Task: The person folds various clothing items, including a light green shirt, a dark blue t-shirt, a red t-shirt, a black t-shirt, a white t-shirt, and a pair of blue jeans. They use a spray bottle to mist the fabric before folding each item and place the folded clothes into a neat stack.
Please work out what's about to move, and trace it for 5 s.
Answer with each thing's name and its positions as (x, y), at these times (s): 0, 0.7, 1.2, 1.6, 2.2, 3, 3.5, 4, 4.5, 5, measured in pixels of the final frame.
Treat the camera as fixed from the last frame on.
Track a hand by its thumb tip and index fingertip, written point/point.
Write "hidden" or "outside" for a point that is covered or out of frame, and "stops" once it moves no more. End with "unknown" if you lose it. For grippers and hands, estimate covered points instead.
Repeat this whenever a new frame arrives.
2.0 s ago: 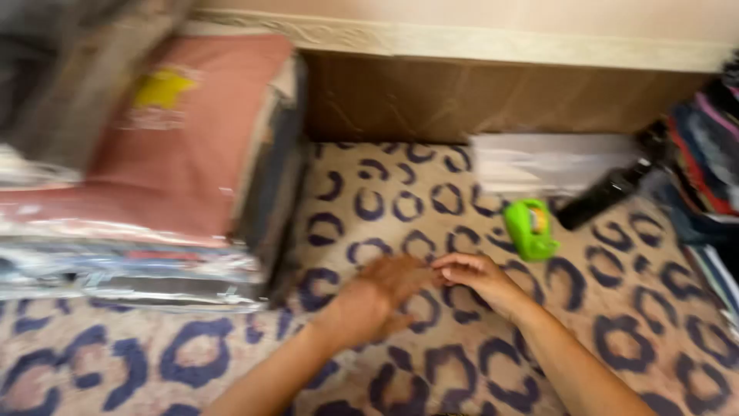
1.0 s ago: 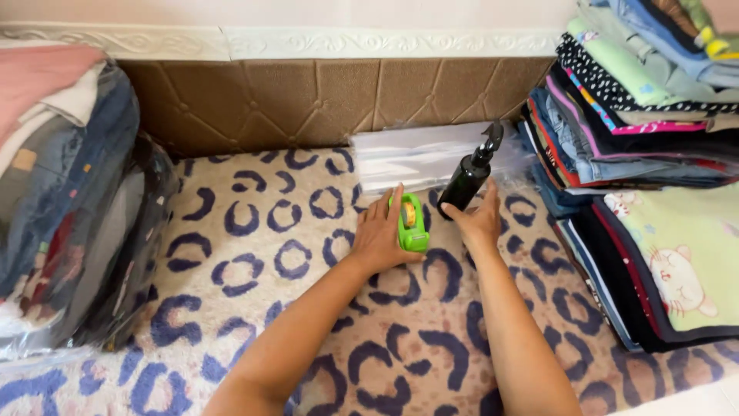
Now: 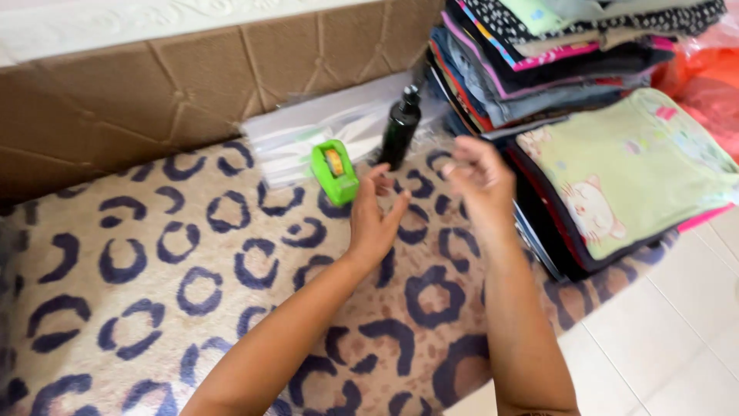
green tape dispenser: (335, 171) (343, 179) (313, 138) (313, 145) (282, 140) stops
black spray bottle: (401, 127) (406, 130) (370, 101) (354, 109) (328, 99) stops
stack of folded dark clothes: (600, 208) (600, 208) (600, 208) (600, 208) (600, 208) (606, 197) (614, 184) (599, 192) stops
light green cat shirt: (624, 171) (624, 171) (624, 171) (624, 171) (624, 171) (638, 178) (647, 165) (625, 173) (627, 175) (621, 178)
left hand: (407, 196)/(387, 166) (359, 211)/(327, 139) (329, 170)/(297, 92) (328, 174)/(284, 100) (408, 224)/(402, 206) (535, 138)/(484, 169) (541, 128)/(493, 159) (532, 143)/(502, 163) (539, 148)/(503, 170) (532, 148)/(506, 169)
right hand: (446, 168)/(461, 141) (382, 160)/(418, 138) (353, 127)/(380, 112) (338, 141)/(372, 115) (412, 197)/(410, 185) (720, 181)/(679, 208) (705, 161)/(679, 181) (701, 167)/(671, 191) (720, 168)/(681, 190) (727, 167)/(689, 186)

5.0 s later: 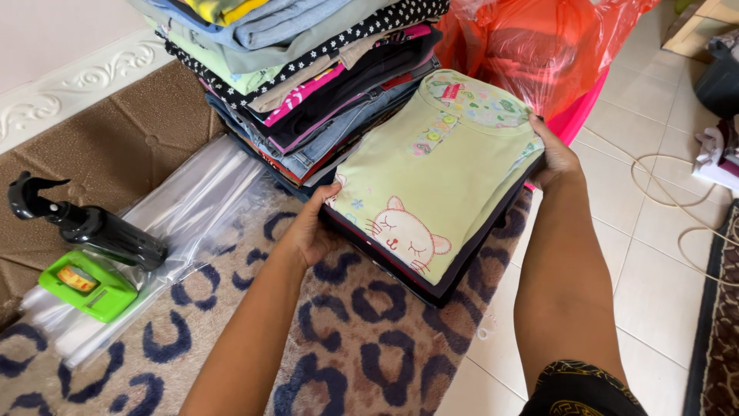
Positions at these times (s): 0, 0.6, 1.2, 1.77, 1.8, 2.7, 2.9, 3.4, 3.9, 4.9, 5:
stack of folded dark clothes: (430, 194) (437, 204) (410, 302) (268, 343) (272, 348) (278, 324) (284, 325) (298, 329) outside stops
light green cat shirt: (434, 171) (442, 182) (392, 335) (214, 402) (216, 412) (267, 341) (276, 334) (297, 330) outside (289, 353) (287, 360)
left hand: (338, 180)/(345, 198) (341, 196)/(332, 208) outside/(254, 393) outside outside (14, 375)/(131, 342) (48, 357)/(113, 335) (57, 359)/(99, 339) outside (124, 341)/(131, 334) (121, 340)/(122, 329)
right hand: (534, 108)/(523, 132) (532, 104)/(538, 117) (365, 138)/(379, 137) (238, 249)/(249, 231) (235, 253)/(246, 235) (209, 191)/(213, 183) (233, 184)/(234, 179) (229, 220)/(232, 211) outside/(52, 389) (212, 249)/(247, 222) (216, 256)/(254, 222)

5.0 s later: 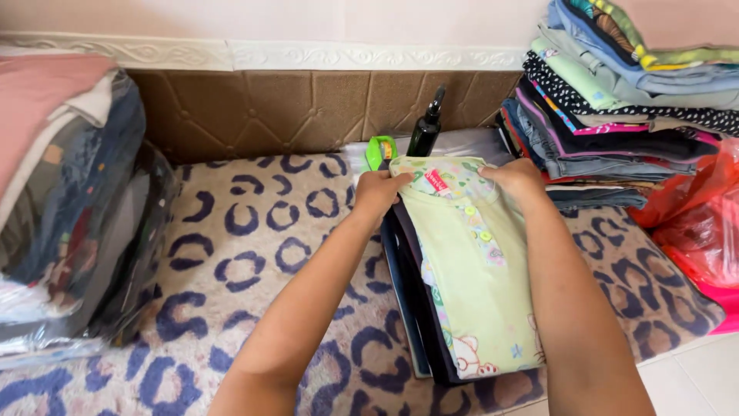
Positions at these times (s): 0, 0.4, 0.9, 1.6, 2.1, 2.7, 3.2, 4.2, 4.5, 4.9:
light green cat shirt: (473, 266) (486, 267) (493, 270) (488, 253) (362, 133) (275, 215) (286, 244) (276, 236) (284, 247) (282, 244)
left hand: (410, 178)/(396, 177) (435, 177)/(428, 160) (471, 212)/(492, 212) (450, 178)/(432, 163) (279, 33)/(285, 31) (218, 143)/(202, 140) (229, 185)/(213, 165) (228, 184)/(208, 152) (239, 191)/(211, 166) (243, 192)/(211, 158)
right hand: (480, 173)/(504, 173) (492, 177)/(501, 167) (530, 174)/(530, 154) (525, 171)/(519, 154) unknown

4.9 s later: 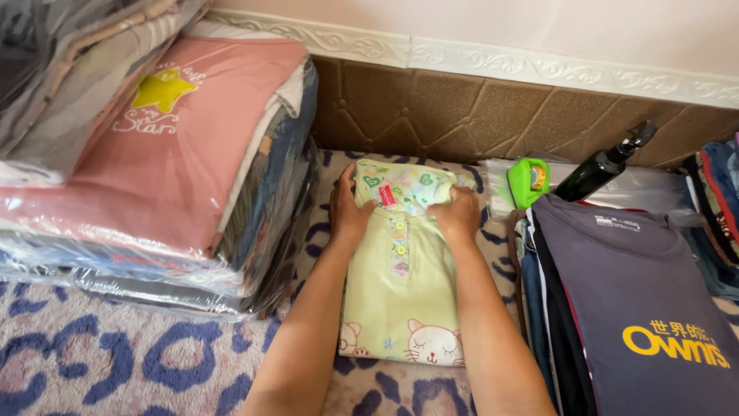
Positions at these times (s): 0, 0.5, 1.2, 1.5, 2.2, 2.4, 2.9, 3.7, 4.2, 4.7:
light green cat shirt: (402, 263) (403, 270) (408, 278) (413, 304) (414, 315) (417, 315) (426, 308) outside (476, 325) (425, 281)
heart-patterned shorts: hidden hidden hidden (417, 195) (412, 205) (412, 209) (437, 221) (391, 218) (288, 173) (399, 200)
left hand: (375, 205)/(353, 166) (376, 198)/(363, 177) (380, 196)/(376, 186) (368, 247)/(375, 240) (380, 200)/(354, 193) (373, 206)/(357, 190) (402, 235)/(405, 216) (376, 131)/(387, 147) (218, 171)/(243, 166) (297, 155)/(341, 137)
right hand: (430, 210)/(445, 195) (440, 201)/(455, 171) (446, 215)/(454, 187) (461, 270)/(456, 244) (447, 300)/(440, 279) (444, 304)/(437, 284) (447, 300)/(441, 280) (574, 277)/(533, 253) (462, 215)/(458, 196) (450, 202)/(445, 194)

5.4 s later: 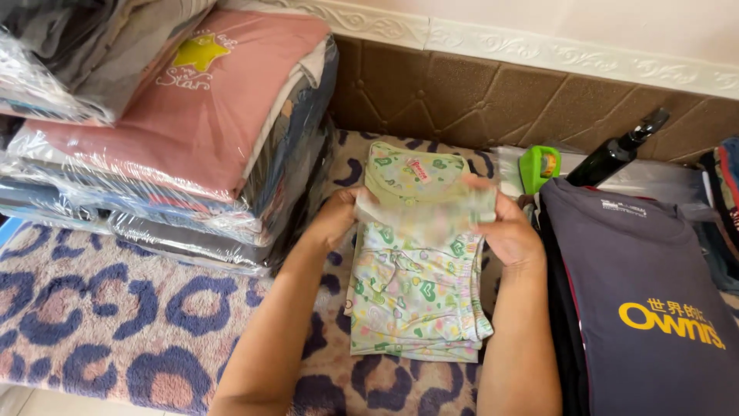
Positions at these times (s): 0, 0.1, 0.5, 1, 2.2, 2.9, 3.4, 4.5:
light green cat shirt: (418, 183) (418, 183) (417, 207) (415, 207) (413, 241) (417, 235) (417, 237) (417, 243)
heart-patterned shorts: (419, 277) (420, 298) (415, 291) (415, 291) (416, 335) (361, 351) stops
left hand: (368, 227)/(378, 202) (364, 236)/(385, 230) (382, 181)/(365, 170) (388, 182)/(383, 170) (370, 323)/(375, 265) (366, 285)/(353, 279) (362, 293)/(365, 282) (354, 297)/(355, 296)
right hand: (469, 236)/(467, 184) (498, 253)/(465, 211) (461, 184)/(472, 182) (449, 190)/(454, 182) (469, 342)/(461, 293) (457, 300)/(468, 289) (464, 297)/(467, 281) (465, 326)/(479, 281)

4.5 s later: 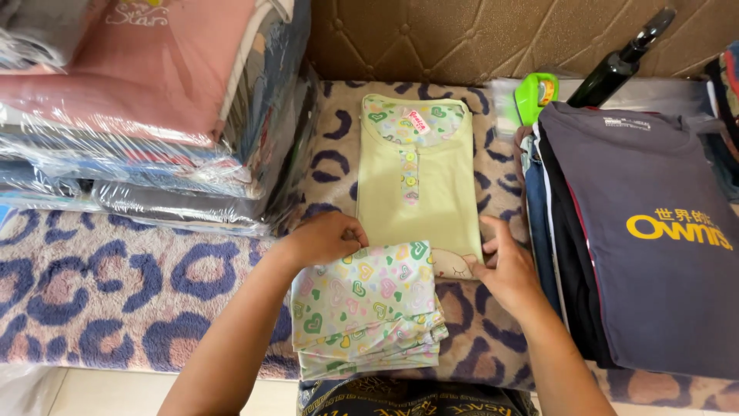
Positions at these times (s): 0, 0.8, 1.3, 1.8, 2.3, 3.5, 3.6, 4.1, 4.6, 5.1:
black spray bottle: (613, 70) (613, 70) (613, 70) (600, 70) (631, 1) (528, 110) (531, 108) (507, 112) (507, 112) (453, 152)
light green cat shirt: (417, 185) (408, 166) stops
heart-patterned shorts: (367, 307) (367, 307) (367, 307) (367, 307) (367, 307) (367, 307) (367, 307) (367, 307) (371, 268) (374, 262)
left hand: (358, 246)/(359, 246) (412, 129)/(383, 101) (385, 112)/(364, 86) (402, 155)/(391, 126) (360, 203)/(367, 174) (358, 189)/(360, 162) (359, 197)/(363, 165) (293, 317)/(326, 302) (308, 198)/(318, 197) (347, 190)/(332, 162)
right hand: (471, 264)/(482, 219) (429, 131)/(452, 107) (538, 49)/(587, 14) (617, 57)/(658, 19) outside (526, 87)/(553, 61) (538, 87)/(581, 37) (460, 306)/(411, 286) (447, 223)/(442, 202) (454, 174)/(439, 140)

